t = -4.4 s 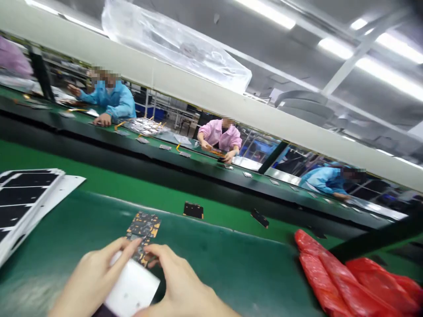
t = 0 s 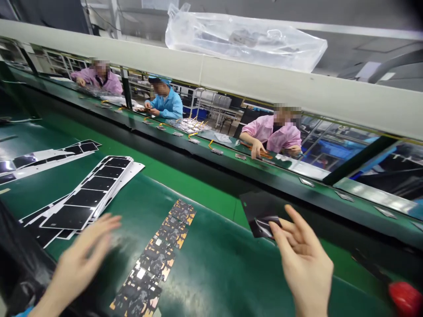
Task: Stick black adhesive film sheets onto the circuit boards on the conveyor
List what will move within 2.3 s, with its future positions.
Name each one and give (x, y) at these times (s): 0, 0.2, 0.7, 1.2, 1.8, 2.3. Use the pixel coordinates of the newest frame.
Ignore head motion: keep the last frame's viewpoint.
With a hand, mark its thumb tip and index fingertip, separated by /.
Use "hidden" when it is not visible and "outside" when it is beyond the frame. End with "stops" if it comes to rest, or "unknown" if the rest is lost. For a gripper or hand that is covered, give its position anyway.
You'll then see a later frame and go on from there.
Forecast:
black adhesive film piece: (262, 214) (236, 224) (184, 265) (232, 223) (255, 219) (267, 221)
black and orange circuit board: (155, 262) (155, 262) (155, 265) (156, 267) (221, 264) (217, 229)
black and orange circuit board: (136, 297) (136, 297) (136, 297) (144, 301) (222, 304) (220, 256)
right hand: (272, 225)/(284, 211) (244, 237)/(247, 236) (206, 261)/(206, 255) (253, 238)/(252, 241) (279, 236)/(280, 235) (294, 237)/(294, 237)

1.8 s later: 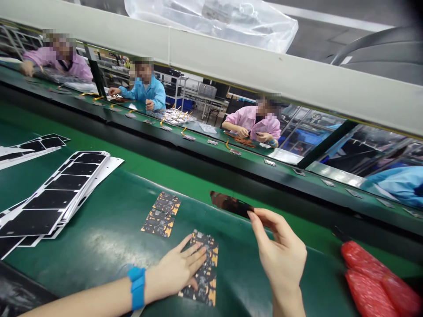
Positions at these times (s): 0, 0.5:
black adhesive film piece: (232, 204) (242, 204)
black and orange circuit board: (204, 249) (201, 217)
black and orange circuit board: (199, 285) (199, 242)
left hand: (199, 291)/(206, 257) (195, 244)/(203, 221)
right hand: (252, 217)/(253, 216) (264, 217)/(265, 216)

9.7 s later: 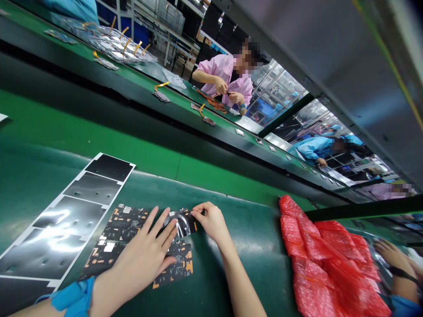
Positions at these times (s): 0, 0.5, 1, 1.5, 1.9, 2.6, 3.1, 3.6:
black adhesive film piece: (181, 223) (179, 223) (182, 223) (182, 220) (176, 220) (192, 178) stops
black and orange circuit board: (177, 225) (177, 225) (177, 225) (177, 225) (173, 223) (192, 178) stops
white strip of black films: (67, 222) (67, 222) (67, 222) (67, 222) (67, 222) (53, 235) (62, 230) (19, 251)
black adhesive film piece: (110, 167) (110, 167) (110, 167) (110, 167) (110, 167) (98, 171) (110, 171) (113, 163)
left hand: (178, 259)/(177, 231) (177, 256)/(177, 229) (177, 258)/(178, 230) (178, 259)/(178, 229) (180, 251)/(177, 221) (77, 181)/(70, 167) (85, 181)/(82, 161) (84, 184)/(101, 178)
right hand: (194, 212)/(193, 213) (195, 216)/(192, 219) (193, 211)/(193, 214) (206, 205)/(196, 204) (182, 231)/(174, 220) (100, 171)/(111, 159) (110, 167)/(119, 163) (103, 184)/(105, 162)

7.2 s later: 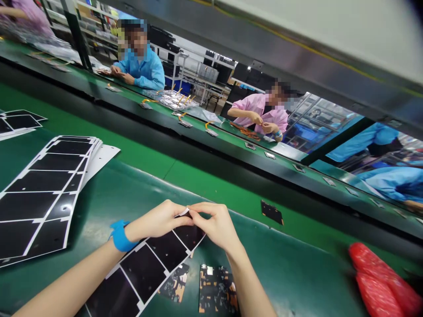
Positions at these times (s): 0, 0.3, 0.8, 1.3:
white strip of black films: (149, 267) (152, 264) (155, 261) (148, 263)
black adhesive film piece: (190, 231) (191, 231) (201, 204) (203, 195)
left hand: (194, 221)/(183, 229) (193, 222)/(179, 228) (192, 212)/(189, 207) (177, 210)/(195, 191)
right hand: (190, 212)/(183, 213) (192, 210)/(185, 212) (209, 195)/(204, 198) (220, 187)/(211, 187)

